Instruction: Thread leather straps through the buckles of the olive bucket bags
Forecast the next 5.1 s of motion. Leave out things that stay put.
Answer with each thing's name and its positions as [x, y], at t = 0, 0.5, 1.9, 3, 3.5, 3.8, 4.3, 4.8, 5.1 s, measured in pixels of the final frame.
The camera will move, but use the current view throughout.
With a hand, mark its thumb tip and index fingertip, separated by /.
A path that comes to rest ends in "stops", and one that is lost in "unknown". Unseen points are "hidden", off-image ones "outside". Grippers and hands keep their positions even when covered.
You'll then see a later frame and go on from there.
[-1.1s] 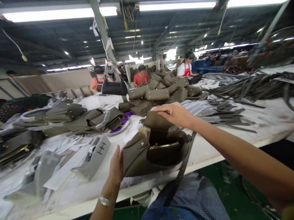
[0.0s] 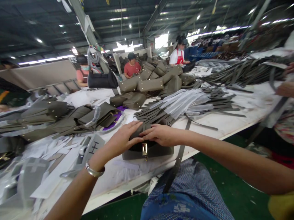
olive bucket bag: [148, 147] [142, 147] stops
olive leather strap with plastic wrap: hidden hidden hidden [176, 99] [158, 103] [164, 99] [162, 114] [167, 117] [168, 125]
left hand: [140, 141]/[141, 126] [142, 139]/[147, 122] [158, 108]/[161, 108] [168, 102]/[165, 104] [164, 90]/[163, 97] [164, 99]/[159, 107] [148, 120]/[150, 123] [170, 116]/[160, 128] [169, 126]/[164, 133]
right hand: [149, 141]/[138, 145] [157, 159]/[156, 161] [171, 110]/[170, 112] [187, 96]/[182, 101] [151, 104]/[148, 110] [170, 103]/[165, 100] [188, 102]/[181, 105] [178, 122]/[173, 120] [168, 135]/[169, 130]

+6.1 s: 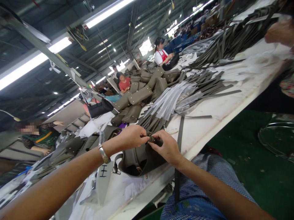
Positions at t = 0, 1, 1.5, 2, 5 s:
small white stick tool: hidden hidden hidden [174, 139] [186, 114]
left hand: [148, 138]/[142, 142] [153, 143]/[153, 135] [153, 144]/[154, 138] [152, 142]/[152, 136] unknown
right hand: [151, 142]/[153, 140] [156, 139]/[156, 138] [159, 140]/[159, 142] [171, 141]/[170, 141] [177, 117]/[180, 118]

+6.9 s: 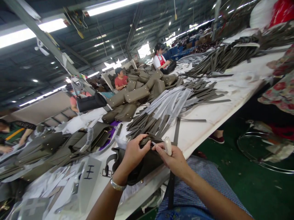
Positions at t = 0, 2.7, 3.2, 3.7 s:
olive bucket bag: [142, 164] [171, 151] stops
olive leather strap with plastic wrap: [152, 142] hidden hidden [124, 117]

